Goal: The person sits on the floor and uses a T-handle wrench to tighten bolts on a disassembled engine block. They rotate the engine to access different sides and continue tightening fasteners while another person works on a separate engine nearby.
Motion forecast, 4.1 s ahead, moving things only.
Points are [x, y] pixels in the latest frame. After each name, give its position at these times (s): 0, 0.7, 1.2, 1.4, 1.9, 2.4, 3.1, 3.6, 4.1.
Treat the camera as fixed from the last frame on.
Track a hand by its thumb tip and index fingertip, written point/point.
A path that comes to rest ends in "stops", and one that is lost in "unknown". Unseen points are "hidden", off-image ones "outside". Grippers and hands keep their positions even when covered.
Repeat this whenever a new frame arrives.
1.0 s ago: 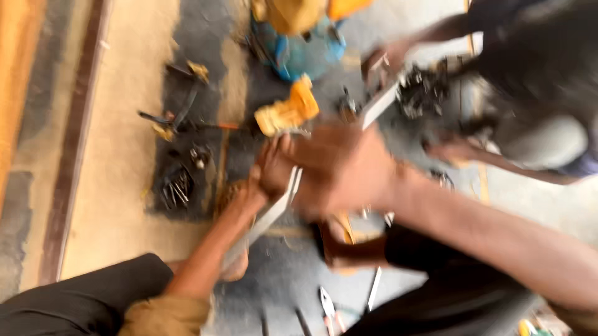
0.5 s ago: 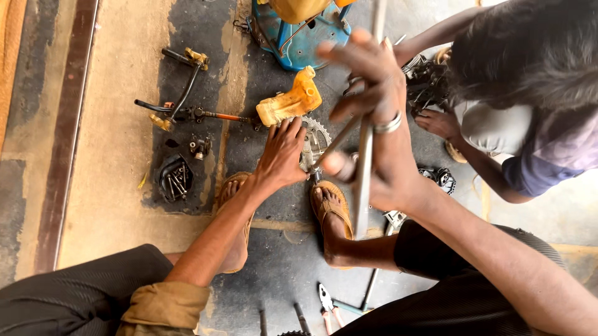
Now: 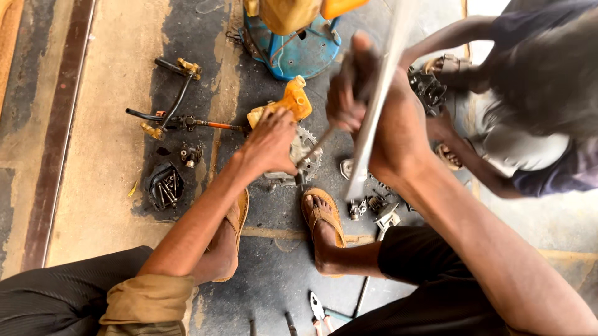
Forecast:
steel T-handle wrench: [372, 105] [365, 110] [370, 100] [381, 97] [378, 104] [388, 96] [380, 80] [392, 104] [403, 96]
right hand: [377, 59]/[349, 74] [340, 88]/[337, 78] [397, 88]/[362, 104] [375, 102]/[359, 82] [400, 92]/[371, 96] [432, 99]/[362, 117] [351, 97]/[372, 58] [403, 79]/[371, 76] [390, 86]/[383, 59]

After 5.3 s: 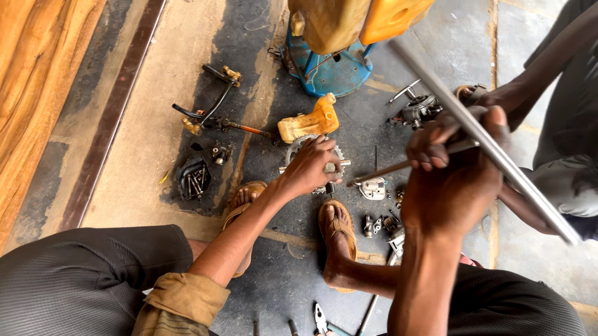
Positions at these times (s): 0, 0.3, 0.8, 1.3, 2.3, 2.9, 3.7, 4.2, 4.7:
steel T-handle wrench: [462, 142] [461, 147] [398, 151] [384, 149] [452, 166] [568, 192] [545, 187] [543, 191] [548, 189]
square metal engine cover with round boss: [329, 168] [329, 168] [329, 168] [329, 168] [329, 168] [326, 161] [326, 161] [324, 160] [321, 145]
left hand: [339, 183]/[336, 173] [288, 112]/[290, 119] [197, 160]/[200, 159] [207, 172]/[201, 164] [329, 173]/[331, 133] [316, 171]/[331, 147] [311, 163]/[331, 152] [310, 170]/[329, 154] [314, 166]/[328, 141]
right hand: [504, 120]/[445, 150] [513, 125]/[469, 135] [446, 133]/[427, 148] [428, 115]/[412, 131] [537, 156]/[506, 179] outside/[559, 196] outside/[542, 183] outside/[548, 182] outside/[554, 185]

